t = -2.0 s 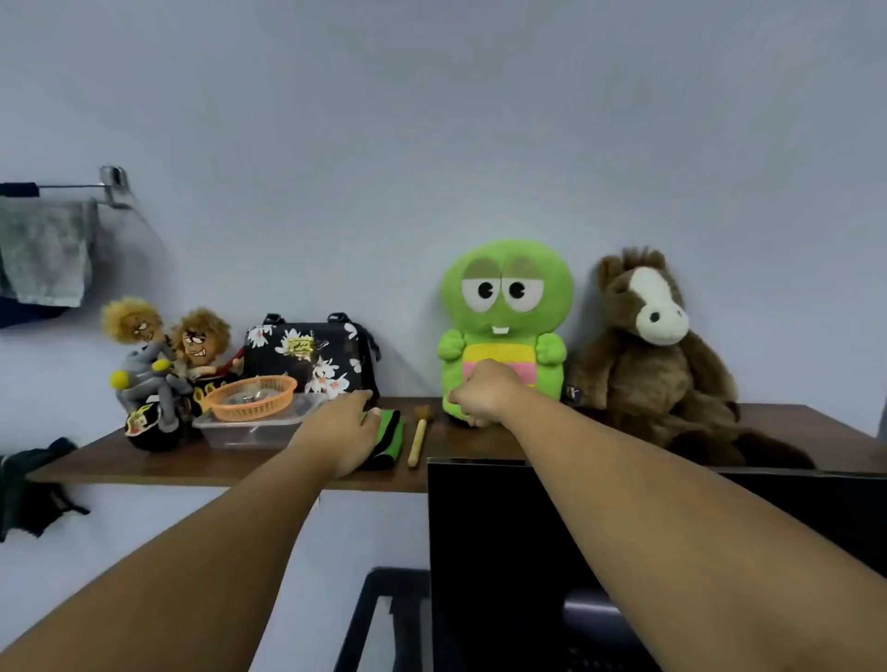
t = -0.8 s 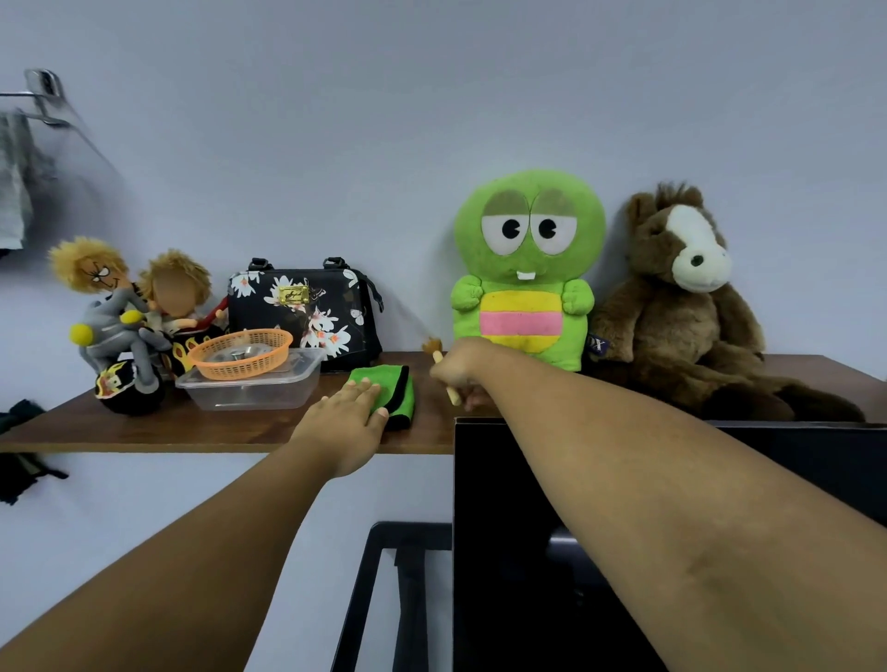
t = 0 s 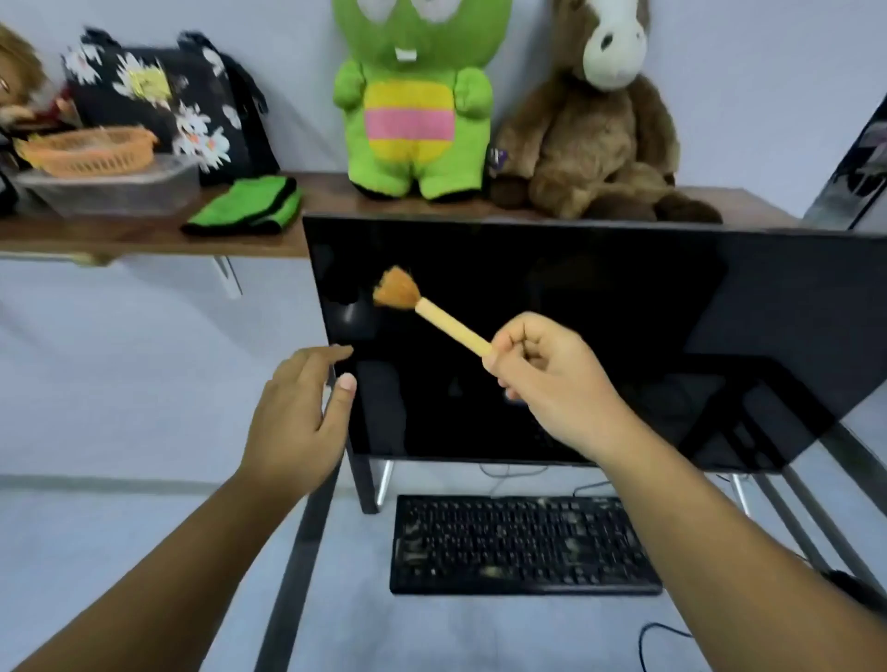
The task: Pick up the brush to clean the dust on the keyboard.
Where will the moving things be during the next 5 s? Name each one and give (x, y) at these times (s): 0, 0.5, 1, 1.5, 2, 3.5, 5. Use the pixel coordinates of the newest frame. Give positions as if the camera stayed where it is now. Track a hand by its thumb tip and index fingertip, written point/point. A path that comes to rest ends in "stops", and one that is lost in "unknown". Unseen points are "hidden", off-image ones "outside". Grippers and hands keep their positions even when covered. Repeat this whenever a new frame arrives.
small wooden-handled brush: (446, 323) (536, 518) (431, 506) (476, 497) (487, 503) (556, 529) (640, 535)
left hand: (345, 375)/(348, 347) (415, 546)/(404, 501) (425, 595)/(388, 501) (419, 595)/(385, 499) (420, 592)/(387, 494) (501, 583)/(462, 487) (561, 581)/(521, 499)
right hand: (485, 357)/(495, 365) (553, 490)/(563, 514) (441, 499)/(433, 502) (481, 499)/(474, 498) (491, 500)/(487, 501) (569, 531)/(562, 527) (655, 539)/(649, 536)

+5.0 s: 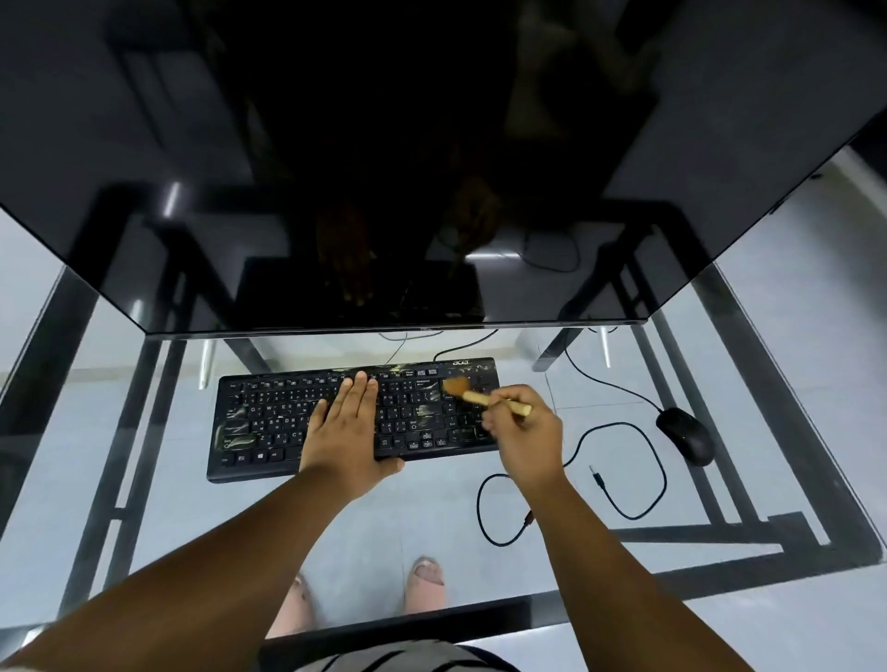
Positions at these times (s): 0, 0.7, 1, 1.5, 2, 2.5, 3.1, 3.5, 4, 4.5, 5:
small wooden-handled brush: (486, 399) (414, 387) (285, 392) (315, 408) (281, 430) (283, 448) (311, 432) (348, 422) (394, 428) (403, 409) (421, 408)
left hand: (405, 450)/(367, 372) (325, 455)/(270, 377) (250, 478)/(195, 393) (225, 485)/(199, 406) (222, 489)/(199, 411) (220, 494)/(192, 422) (227, 491)/(188, 411) (262, 487)/(218, 410) (296, 481)/(256, 409) (338, 471)/(298, 403) (351, 463)/(309, 400)
right hand: (501, 402)/(495, 400) (421, 383)/(423, 388) (289, 397)/(289, 397) (318, 407)/(315, 414) (285, 432)/(282, 436) (287, 446)/(286, 450) (316, 433)/(314, 435) (351, 426)/(345, 428) (399, 430)/(396, 431) (410, 413)/(404, 406) (428, 418)/(420, 400)

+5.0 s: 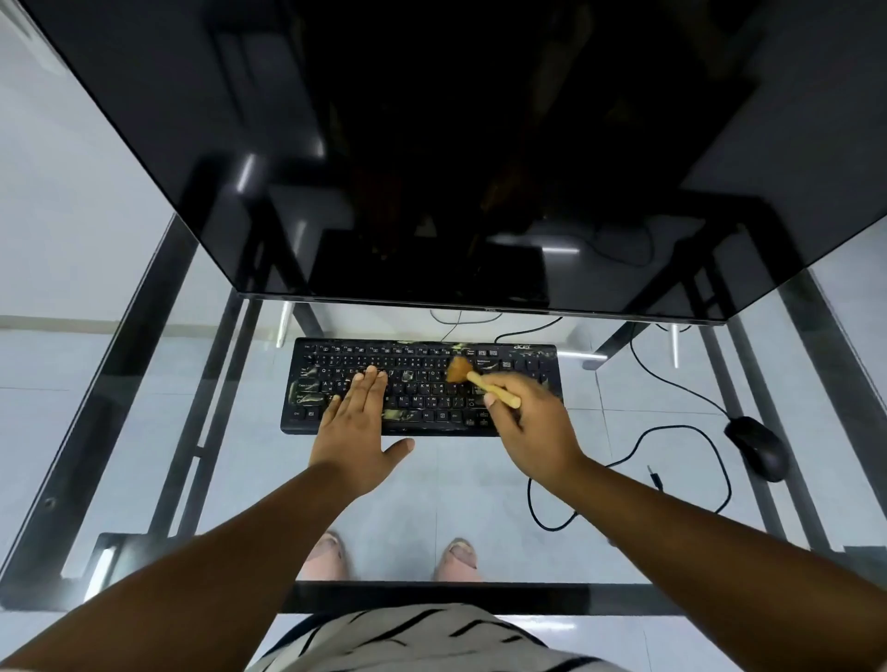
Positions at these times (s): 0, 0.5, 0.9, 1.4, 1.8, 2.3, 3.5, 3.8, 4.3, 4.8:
small wooden-handled brush: (484, 385) (483, 407) (490, 410) (560, 408) (562, 397) (572, 441) (562, 387) (479, 401) (327, 413) (207, 402)
left hand: (411, 430)/(376, 367) (414, 429)/(378, 366) (416, 435)/(380, 369) (433, 442)/(400, 372) (451, 443)/(419, 375) (458, 449)/(429, 384) (431, 435)/(398, 383) (381, 434)/(352, 387) (251, 429)/(229, 385) (180, 433)/(159, 391)
right hand: (490, 395)/(484, 377) (491, 410)/(482, 403) (496, 411)/(488, 406) (565, 411)/(554, 407) (560, 402)/(551, 387) (575, 435)/(563, 425) (556, 413)/(555, 408) (483, 436)/(493, 421) (345, 443)/(352, 424) (238, 425)/(258, 396)

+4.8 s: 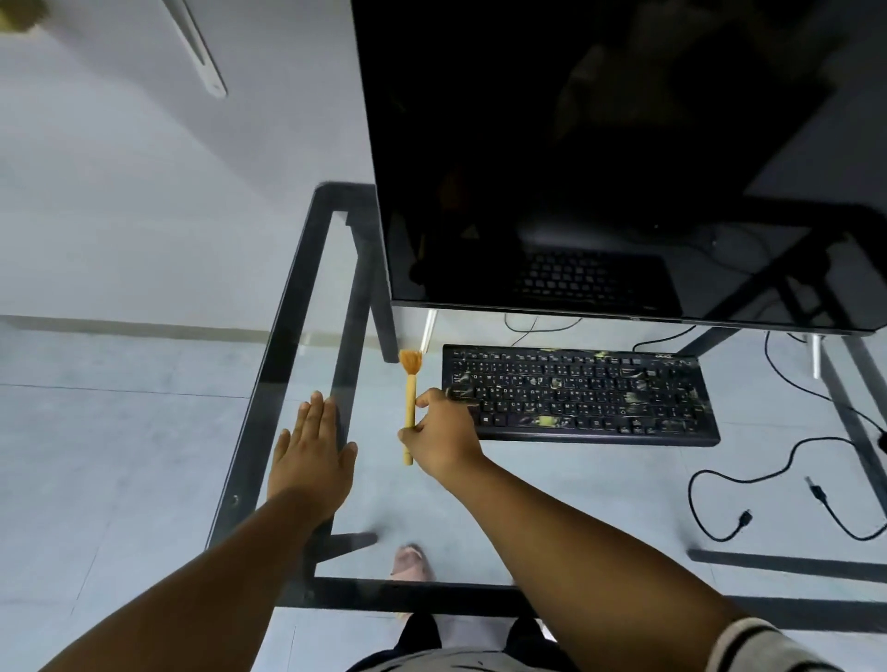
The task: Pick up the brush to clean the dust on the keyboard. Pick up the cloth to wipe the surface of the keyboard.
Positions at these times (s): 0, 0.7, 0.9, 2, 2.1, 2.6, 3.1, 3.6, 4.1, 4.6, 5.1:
green cloth with black trim: hidden hidden outside outside outside outside outside outside (525, 316) (521, 377) (498, 365)
left hand: (350, 435)/(325, 395) (352, 420)/(331, 379) (351, 373)/(327, 329) outside outside outside outside outside (434, 318)/(419, 277) (438, 390)/(424, 350) (437, 398)/(417, 352)
right hand: (406, 428)/(417, 401) (405, 407)/(422, 389) (411, 362)/(418, 339) outside outside outside outside outside (544, 329)/(545, 298) (511, 375)/(523, 343) (507, 374)/(492, 342)

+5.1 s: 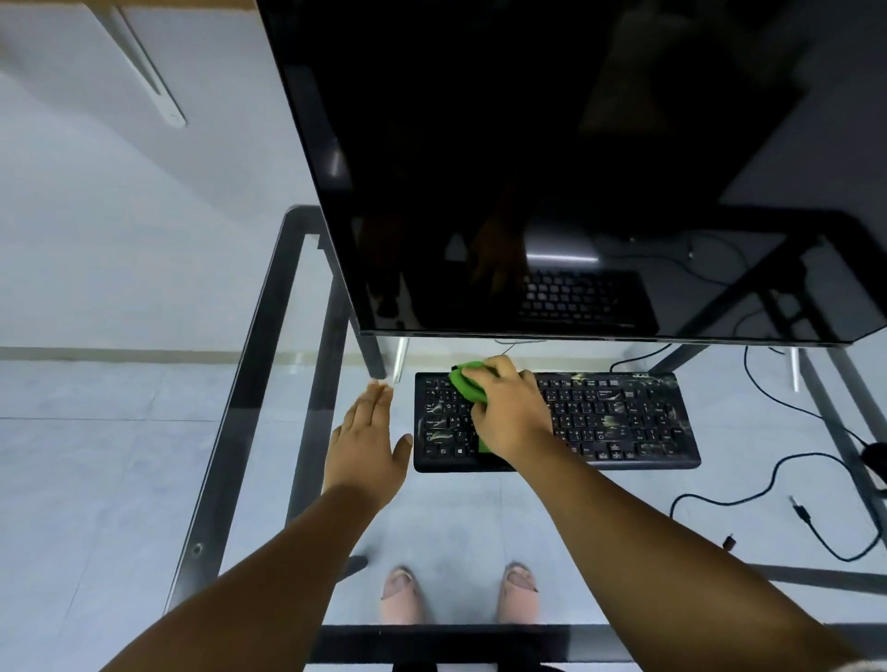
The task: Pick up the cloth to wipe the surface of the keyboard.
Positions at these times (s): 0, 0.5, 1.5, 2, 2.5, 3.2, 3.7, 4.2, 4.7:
small wooden-handled brush: (380, 447) (382, 440) (484, 528) (476, 528) stops
green cloth with black trim: (471, 392) (474, 393) (496, 394) (481, 387) (445, 374) (448, 384) (437, 406) (433, 436) (468, 418)
left hand: (408, 431)/(387, 384) (385, 438)/(372, 415) (475, 519)/(489, 514) (389, 445)/(380, 402) (405, 447)/(392, 396) (405, 445)/(404, 376) (405, 447)/(414, 370) stops
right hand: (480, 403)/(465, 370) (478, 403)/(470, 366) (500, 405)/(484, 371) (486, 399)/(477, 365) (460, 392)/(435, 366) (466, 403)/(436, 381) (456, 426)/(424, 404) (457, 448)/(414, 442) (487, 441)/(454, 418)

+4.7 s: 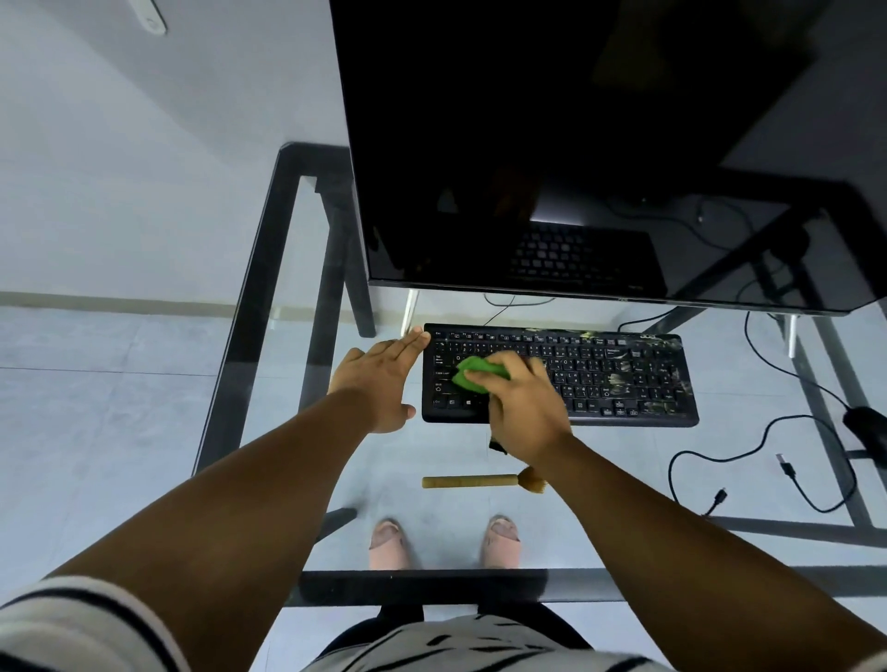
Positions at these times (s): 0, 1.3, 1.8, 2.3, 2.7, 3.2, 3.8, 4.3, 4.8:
green cloth with black trim: (478, 374) (511, 351) (462, 331) (476, 341) (468, 340) (463, 339) (538, 331) (562, 328) (527, 325)
left hand: (414, 401)/(425, 323) (409, 402)/(426, 335) (411, 401)/(423, 333) (410, 399)/(423, 333) (409, 402)/(416, 336) (409, 403)/(415, 343) (423, 406)/(417, 338) (483, 413)/(466, 314) (485, 417)/(467, 314)
right hand: (499, 396)/(465, 373) (523, 384)/(508, 341) (484, 371)/(456, 316) (507, 375)/(465, 334) (497, 374)/(456, 334) (492, 367)/(448, 335) (550, 361)/(531, 321) (579, 362)/(556, 318) (548, 360)/(514, 314)

